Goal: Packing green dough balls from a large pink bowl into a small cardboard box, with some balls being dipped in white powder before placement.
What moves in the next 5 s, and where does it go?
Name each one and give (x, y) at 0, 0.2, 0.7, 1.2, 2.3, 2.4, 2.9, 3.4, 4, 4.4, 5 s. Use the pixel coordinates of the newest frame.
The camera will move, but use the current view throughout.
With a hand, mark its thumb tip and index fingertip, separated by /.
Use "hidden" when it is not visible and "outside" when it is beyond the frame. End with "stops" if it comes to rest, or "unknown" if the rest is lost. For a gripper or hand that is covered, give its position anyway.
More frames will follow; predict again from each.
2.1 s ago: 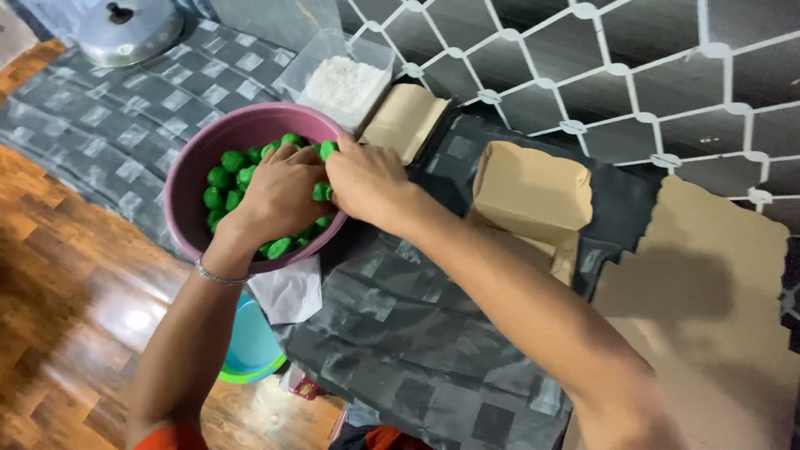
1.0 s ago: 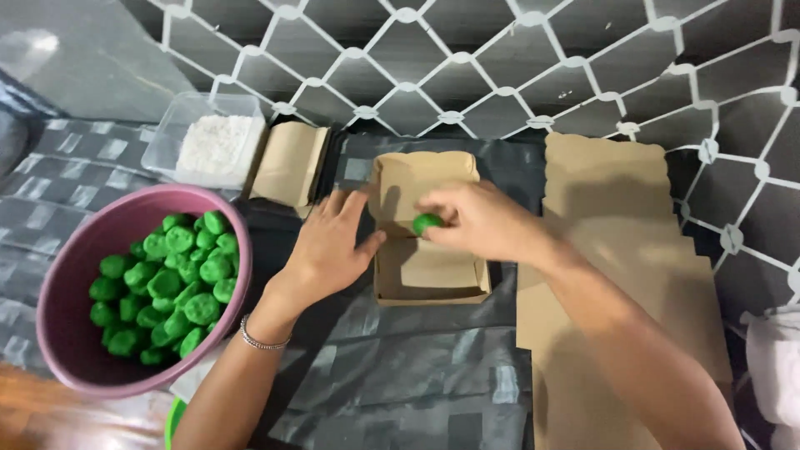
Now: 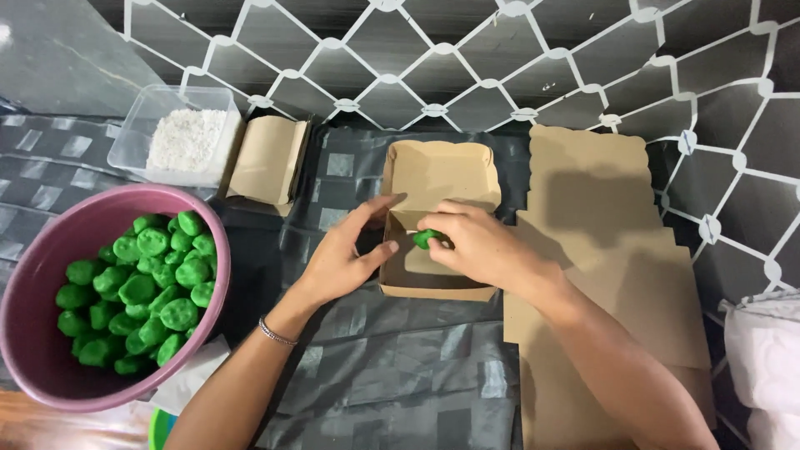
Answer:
green dough ball: (426, 239) (404, 243) (402, 240) (405, 238) stops
green dough ball: hidden hidden hidden hidden hidden hidden hidden (185, 208) (431, 208) (441, 230) (434, 241)
left hand: (399, 242)/(399, 193) (396, 244)/(400, 196) (393, 243)/(400, 195) (393, 243)/(400, 199) (178, 254)/(179, 260) (179, 254)/(178, 260) (174, 248)/(173, 254) (166, 226)/(168, 199) (399, 222)/(400, 210) (401, 231)/(404, 220) (399, 231)/(400, 231)
right hand: (433, 237)/(420, 236) (416, 243)/(408, 238) (422, 249)/(419, 232) (426, 242)/(434, 247) (188, 233)/(192, 232) (184, 231)/(187, 225) (194, 221)/(201, 234) (193, 225)/(194, 200) (425, 228)/(415, 192) (445, 238)/(442, 222) (439, 253)/(456, 248)

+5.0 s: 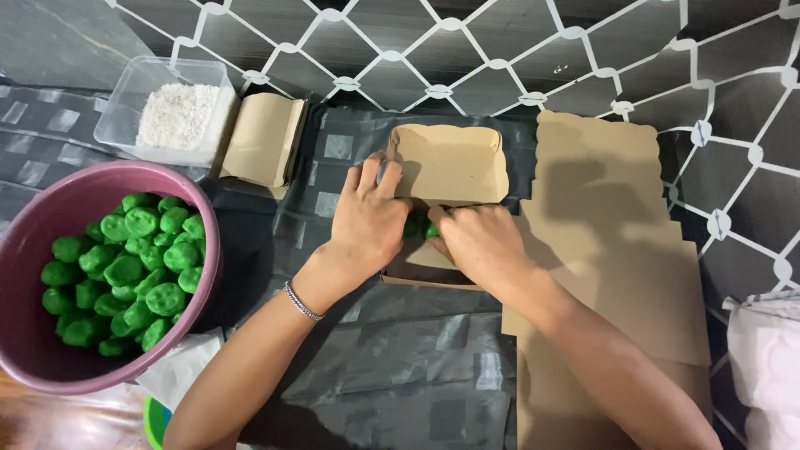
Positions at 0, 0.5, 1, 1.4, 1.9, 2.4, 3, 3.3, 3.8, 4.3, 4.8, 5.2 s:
left hand: (396, 218)/(397, 218) (397, 217)/(397, 215) (398, 215)/(397, 215) (398, 213)/(392, 217) (399, 214)/(399, 214) (392, 223)/(391, 218) (389, 216)/(391, 213) (393, 214)/(394, 209) (247, 220)/(243, 196) (150, 272)/(138, 265) (160, 276)/(154, 253) (151, 260)/(138, 242)
right hand: (437, 242)/(455, 237) (436, 237)/(437, 214) (436, 233)/(453, 227) (430, 232)/(452, 223) (435, 233)/(453, 227) (432, 233)/(444, 223) (433, 232)/(447, 224) (436, 226)/(447, 223) (329, 257)/(329, 252) (190, 247)/(178, 255) (190, 248)/(172, 249) (185, 253)/(155, 228)

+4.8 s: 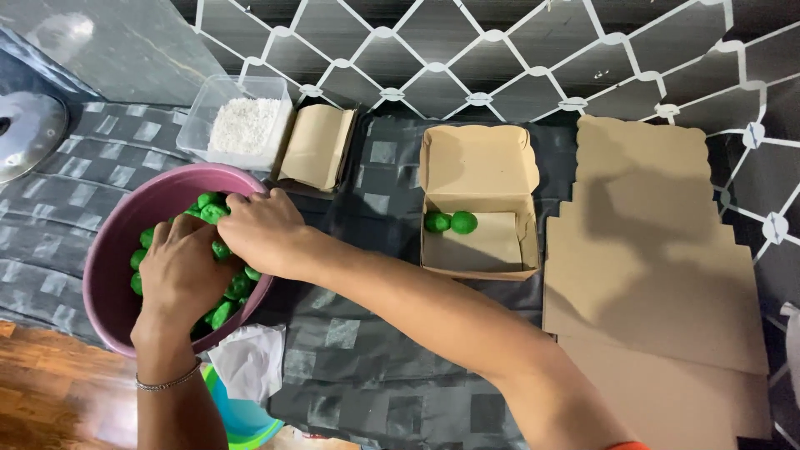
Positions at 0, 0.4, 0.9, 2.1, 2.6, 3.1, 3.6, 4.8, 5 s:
green dough ball: hidden (230, 211) (428, 185) (491, 220) (487, 218) (484, 221) (484, 220) (485, 210) (455, 231)
left hand: (226, 260)/(221, 241) (223, 243)/(214, 227) (398, 193)/(392, 180) (456, 215)/(454, 222) (453, 215)/(455, 220) (450, 210)/(454, 218) (445, 196)/(448, 207) (424, 212)/(426, 213) (423, 202)/(423, 208)
right hand: (252, 236)/(237, 237) (252, 237)/(229, 214) (436, 199)/(416, 173) (515, 223)/(521, 228) (515, 219)/(522, 231) (508, 222)/(514, 222) (498, 220)/(511, 227) (496, 214)/(503, 218) (464, 236)/(466, 234)

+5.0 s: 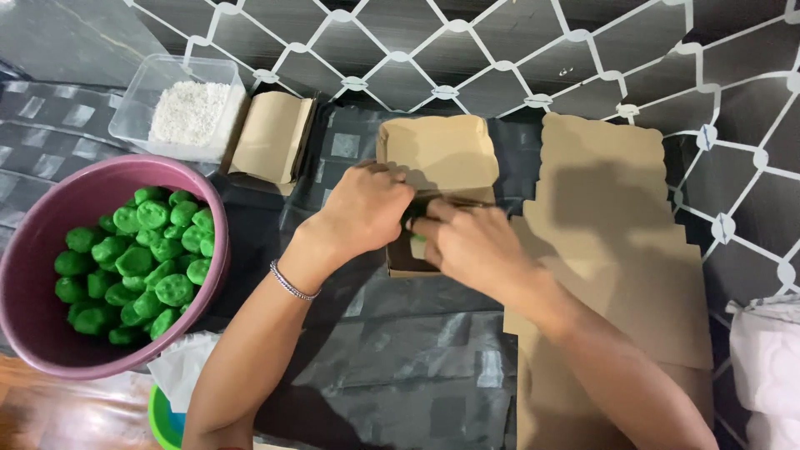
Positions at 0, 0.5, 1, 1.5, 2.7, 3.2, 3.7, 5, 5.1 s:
green dough ball: (420, 235) (414, 248) (409, 244) (406, 245) hidden (402, 243) stops
left hand: (388, 205)/(388, 211) (391, 202)/(386, 211) (399, 202)/(389, 216) (398, 200)/(389, 216) (281, 181)/(282, 169) (145, 227)/(136, 221) (151, 215)/(137, 209) (392, 228)/(379, 172) (393, 233)/(376, 162)
right hand: (429, 241)/(431, 239) (420, 254)/(423, 244) (406, 253)/(424, 241) (414, 255)/(436, 246) (302, 240)/(303, 231) (183, 200)/(171, 212) (185, 204)/(175, 215) (434, 244)/(417, 224) (433, 248)/(416, 227)

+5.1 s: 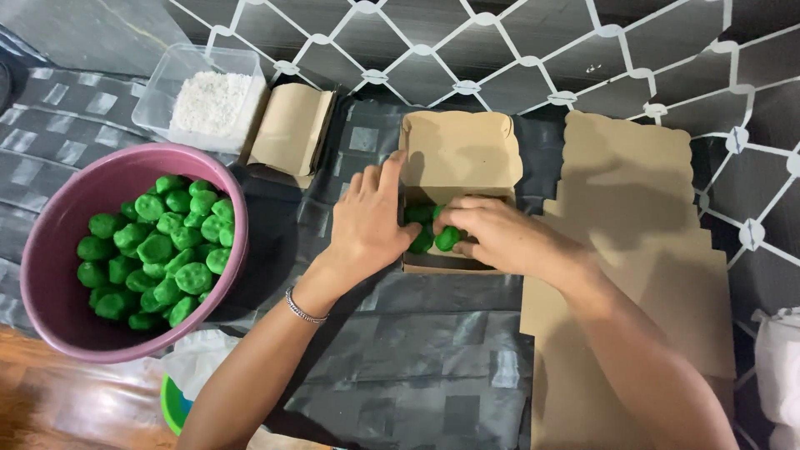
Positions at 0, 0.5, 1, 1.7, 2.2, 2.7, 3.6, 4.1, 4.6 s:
left hand: (413, 229)/(399, 156) (416, 236)/(412, 155) (417, 237)/(420, 155) (413, 219)/(408, 148) (203, 190)/(201, 175) (198, 213)/(191, 195) (214, 185)/(213, 174) (396, 202)/(393, 185) (438, 202)/(435, 216)
right hand: (454, 246)/(436, 223) (453, 249)/(453, 230) (453, 253)/(469, 239) (461, 237)/(472, 243) (408, 185)/(394, 189) (222, 209)/(221, 200) (207, 203)/(238, 196) (463, 218)/(458, 194) (471, 229)/(484, 217)

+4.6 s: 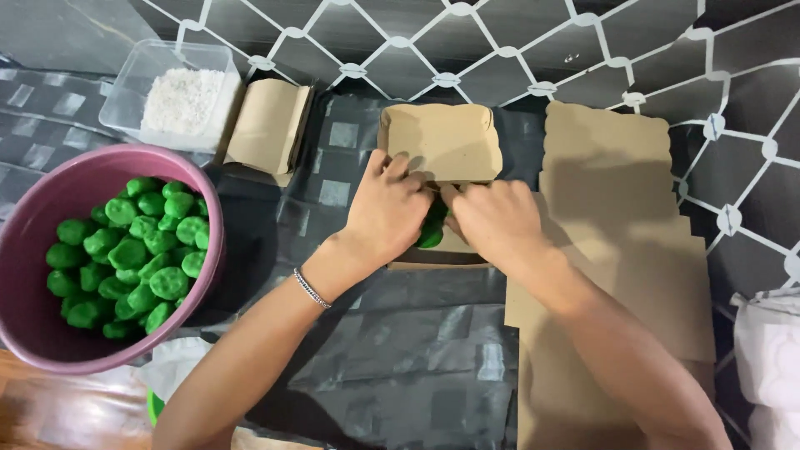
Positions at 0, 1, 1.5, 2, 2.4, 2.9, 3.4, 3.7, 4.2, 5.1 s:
green dough ball: hidden hidden hidden hidden hidden hidden hidden (177, 181) (415, 198) (457, 229)
left hand: (419, 197)/(416, 210) (413, 196)/(415, 211) (407, 193)/(411, 210) (401, 185)/(391, 187) (223, 177)/(210, 177) (170, 221)/(160, 212) (179, 205)/(159, 202) (178, 196)/(164, 197) (408, 216)/(394, 194) (425, 234)/(425, 218)
right hand: (453, 223)/(466, 210) (465, 216)/(473, 208) (465, 204)/(475, 211) (465, 188)/(468, 194) (258, 216)/(266, 225) (197, 194)/(190, 191) (196, 197)/(185, 186) (167, 197)/(153, 171) (431, 209)/(403, 174) (459, 243)/(465, 222)

